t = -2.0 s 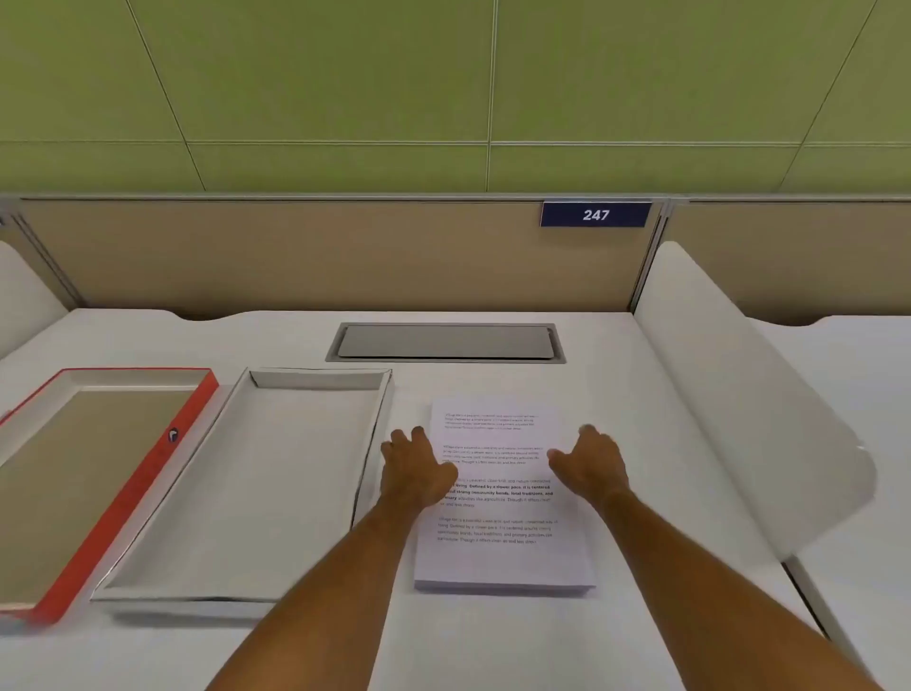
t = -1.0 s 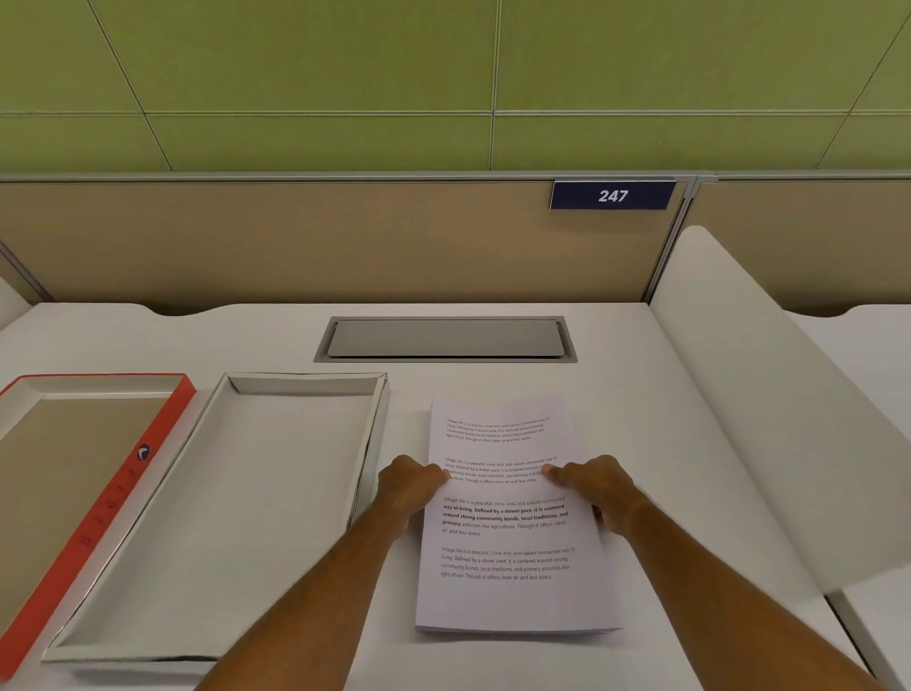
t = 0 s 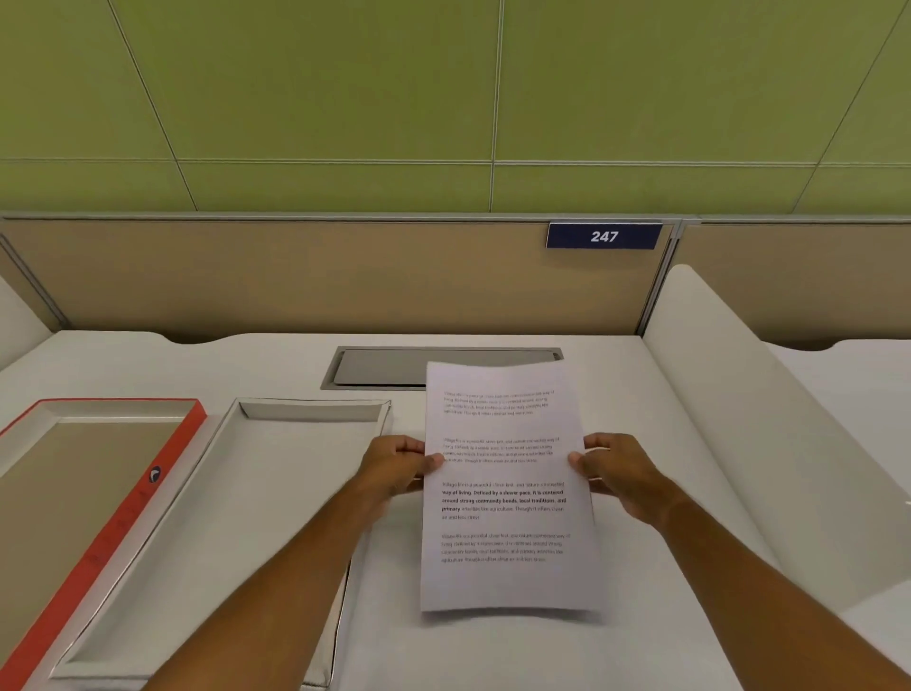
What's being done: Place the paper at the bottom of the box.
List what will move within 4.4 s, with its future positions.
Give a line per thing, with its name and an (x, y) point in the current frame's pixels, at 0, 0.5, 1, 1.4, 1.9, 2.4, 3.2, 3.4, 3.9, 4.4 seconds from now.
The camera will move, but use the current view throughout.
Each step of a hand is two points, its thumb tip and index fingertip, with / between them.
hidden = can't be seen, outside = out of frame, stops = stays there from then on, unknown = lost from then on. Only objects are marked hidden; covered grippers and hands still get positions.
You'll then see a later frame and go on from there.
stack of printed white paper: (505, 483) (505, 435) (508, 437) (508, 437) (478, 420) (320, 435) (275, 515) (274, 516) (280, 522) (282, 519)
left hand: (441, 465)/(432, 459) (432, 428)/(417, 413) (432, 420)/(422, 406) (432, 433)/(422, 420) (381, 408)/(376, 396) (231, 408)/(228, 405) (217, 479)/(201, 476) (219, 480)/(200, 476) (221, 466)/(218, 471) (212, 415)/(222, 465)
right hand: (571, 456)/(567, 458) (578, 427)/(579, 414) (581, 424)/(585, 412) (578, 438)/(581, 427) (554, 403)/(549, 391) (393, 401)/(393, 404) (329, 476)/(342, 477) (333, 474)/(333, 473) (325, 471)/(339, 476) (330, 428)/(354, 457)

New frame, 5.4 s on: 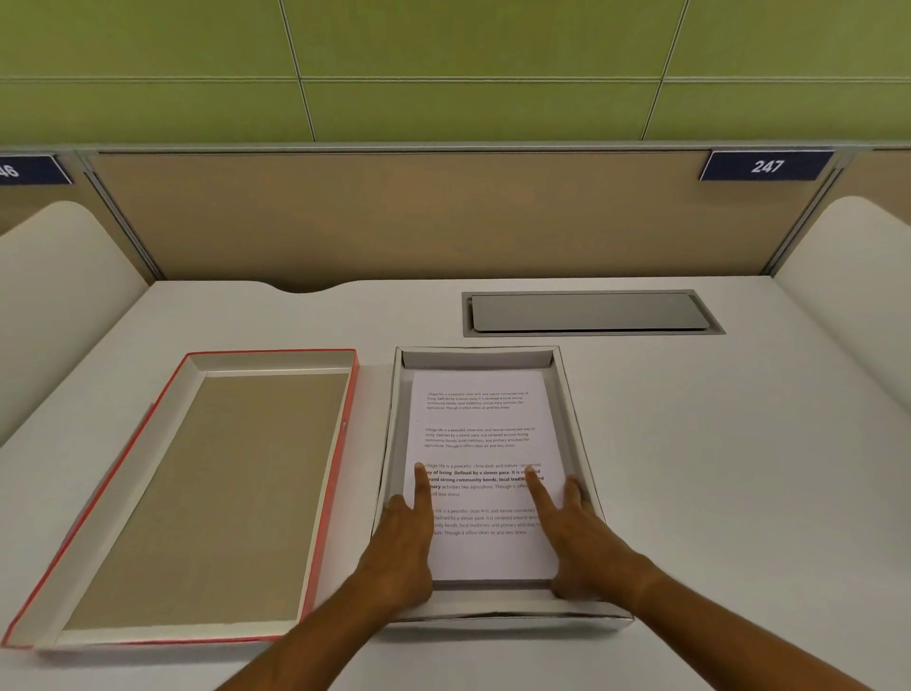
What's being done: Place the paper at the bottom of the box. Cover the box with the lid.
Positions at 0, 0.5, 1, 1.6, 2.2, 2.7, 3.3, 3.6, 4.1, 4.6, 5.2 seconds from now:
red-orange box lid: (228, 482) (228, 482) (228, 482) (228, 482) (228, 482) (228, 482) (221, 482) (208, 447) (253, 399) (369, 399) (489, 441)
left hand: (438, 571)/(424, 464) (444, 423)/(433, 448) (401, 398)/(414, 456) (447, 478)/(398, 399) (403, 524)/(343, 441) (354, 517)/(316, 443) (305, 502)/(310, 493) (255, 423)/(263, 424) (48, 316)/(82, 312) (188, 391)/(213, 386) (377, 436)/(366, 442)
right hand: (542, 577)/(530, 465) (508, 457)/(516, 457) (540, 410)/(523, 434) (455, 483)/(501, 396) (409, 538)/(451, 421) (357, 513)/(418, 415) (348, 495)/(417, 407) (348, 460)/(403, 393) (356, 419)/(339, 430) (483, 403)/(472, 402) (597, 425)/(585, 427)

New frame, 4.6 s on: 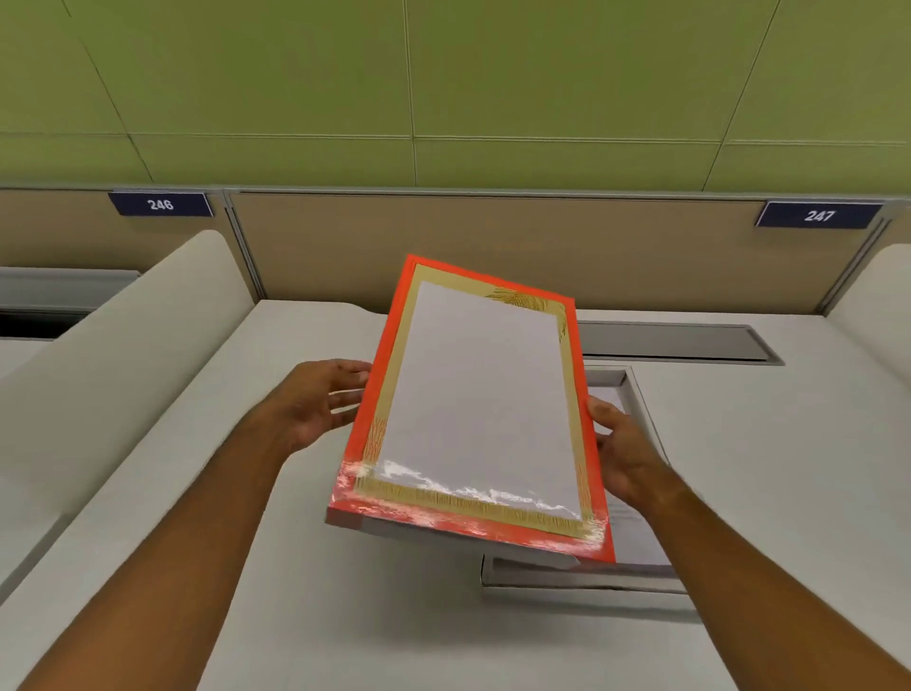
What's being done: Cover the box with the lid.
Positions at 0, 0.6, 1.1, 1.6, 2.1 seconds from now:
red-orange box lid: (480, 399) (583, 443) (584, 457) (580, 464) (579, 469)
left hand: (361, 375)/(377, 373) (495, 428)/(478, 436) (499, 445)/(483, 454) (485, 449)/(480, 450) (485, 453)/(478, 452)
right hand: (588, 404)/(572, 406) (688, 430)/(673, 434) (682, 438)/(666, 445) (673, 449)/(671, 457) (670, 456)/(669, 458)

